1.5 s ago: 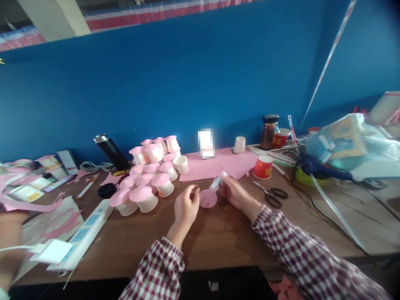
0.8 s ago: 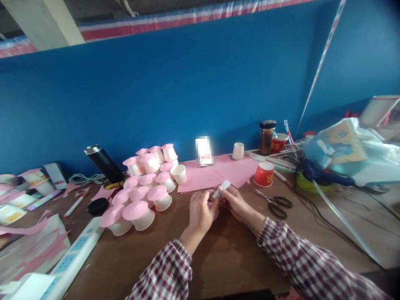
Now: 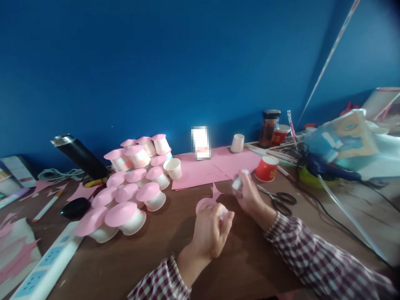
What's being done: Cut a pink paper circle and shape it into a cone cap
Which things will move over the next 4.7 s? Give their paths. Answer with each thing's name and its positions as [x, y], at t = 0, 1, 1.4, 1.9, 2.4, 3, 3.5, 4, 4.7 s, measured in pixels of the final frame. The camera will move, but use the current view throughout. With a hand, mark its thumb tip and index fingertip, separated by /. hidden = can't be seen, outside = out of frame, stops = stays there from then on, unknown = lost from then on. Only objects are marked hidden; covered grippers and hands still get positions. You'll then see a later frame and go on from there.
white glue stick: [239, 182] [230, 186] [229, 186] [229, 187] [230, 185] [231, 181] [222, 190] [220, 190] [219, 198]
clear glue stick cap: [223, 212] [194, 200] [195, 200] [191, 190] [194, 193] [197, 195] stops
pink paper circle: [205, 206] [205, 206] [205, 206] [205, 206] [205, 206] [209, 210] [205, 215] stops
left hand: [229, 211]/[226, 222] [191, 184]/[202, 187] [194, 190]/[198, 187] [197, 191]/[196, 183] [204, 196]/[203, 189] [199, 211]/[204, 206] [197, 223]/[201, 219] [192, 220]/[201, 216] [196, 221]/[202, 213]
right hand: [237, 171]/[236, 182] [231, 173]/[232, 183] [231, 174]/[230, 183] [231, 174]/[229, 183] [233, 173]/[232, 182] [233, 172]/[232, 180] [221, 185]/[220, 191] [219, 189]/[213, 187] [218, 198]/[215, 198]

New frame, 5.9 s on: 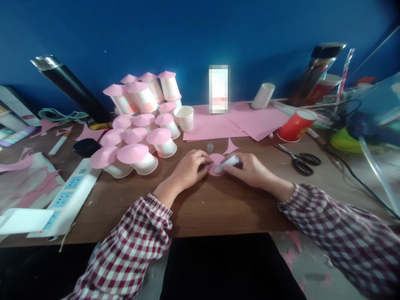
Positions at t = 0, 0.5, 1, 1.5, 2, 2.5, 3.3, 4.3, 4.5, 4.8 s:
right hand: [224, 168]/[222, 167] [225, 170]/[219, 164] [227, 161]/[225, 159] [218, 166]/[221, 164] [216, 168]/[222, 168] [222, 157]/[223, 165] [218, 164]/[219, 164] [220, 166]/[222, 167] [220, 165]/[222, 165] [218, 167]/[219, 166]

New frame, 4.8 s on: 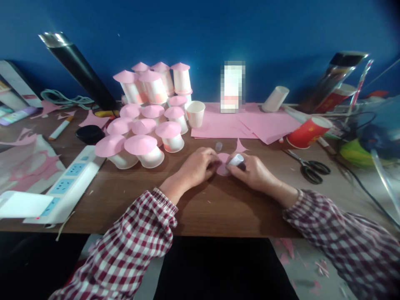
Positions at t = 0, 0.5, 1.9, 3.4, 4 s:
right hand: [228, 167]/[228, 166] [231, 169]/[228, 168] [231, 166]/[230, 165] [228, 166]/[231, 166] [236, 158]/[234, 161]

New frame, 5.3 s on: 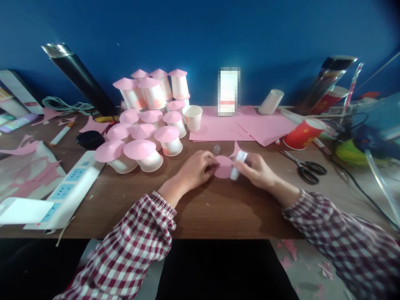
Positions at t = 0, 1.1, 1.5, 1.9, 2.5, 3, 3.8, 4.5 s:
white glue stick: [238, 163] [257, 147] [268, 140] [275, 141] [272, 140] [273, 140] [269, 144] [297, 135]
pink paper circle: [223, 167] [223, 167] [221, 167] [221, 167] [221, 167] [221, 165] [220, 154] [236, 149]
left hand: [216, 168]/[221, 167] [216, 166]/[221, 165] [211, 157]/[214, 152] [221, 151]/[222, 145] [234, 153]/[235, 143] [214, 165]/[210, 158] [223, 156]/[218, 153] [237, 144]/[235, 145]
right hand: [234, 161]/[234, 168] [257, 146]/[251, 145] [260, 142]/[261, 136] [260, 144]/[261, 142] [258, 143]/[260, 142] [261, 143]/[262, 138] [261, 146]/[260, 141] [251, 149]/[249, 154]

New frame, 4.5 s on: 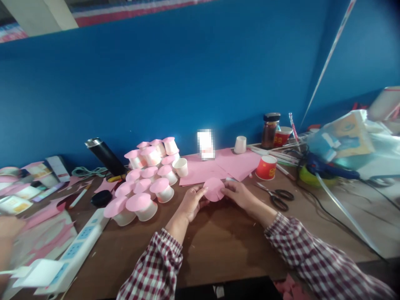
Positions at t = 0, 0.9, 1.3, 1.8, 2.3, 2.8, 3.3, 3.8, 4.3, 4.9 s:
left hand: [209, 187]/[211, 186] [211, 194]/[210, 198] [212, 193]/[212, 197] [215, 194]/[214, 197] [214, 193]/[214, 194] [214, 192]/[214, 193] [214, 192]/[214, 192] [214, 192]/[214, 191] [218, 194]/[215, 188] [217, 195]/[214, 186]

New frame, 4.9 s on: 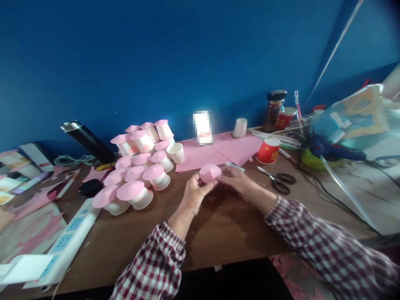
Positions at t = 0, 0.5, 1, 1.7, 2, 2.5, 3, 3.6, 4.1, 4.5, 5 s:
pink paper circle: [210, 173] [210, 176] [210, 179] [208, 177] [208, 180] stops
left hand: [217, 181]/[213, 172] [210, 174]/[211, 171] [211, 175]/[205, 168] [210, 176]/[204, 167] [211, 177]/[204, 168] stops

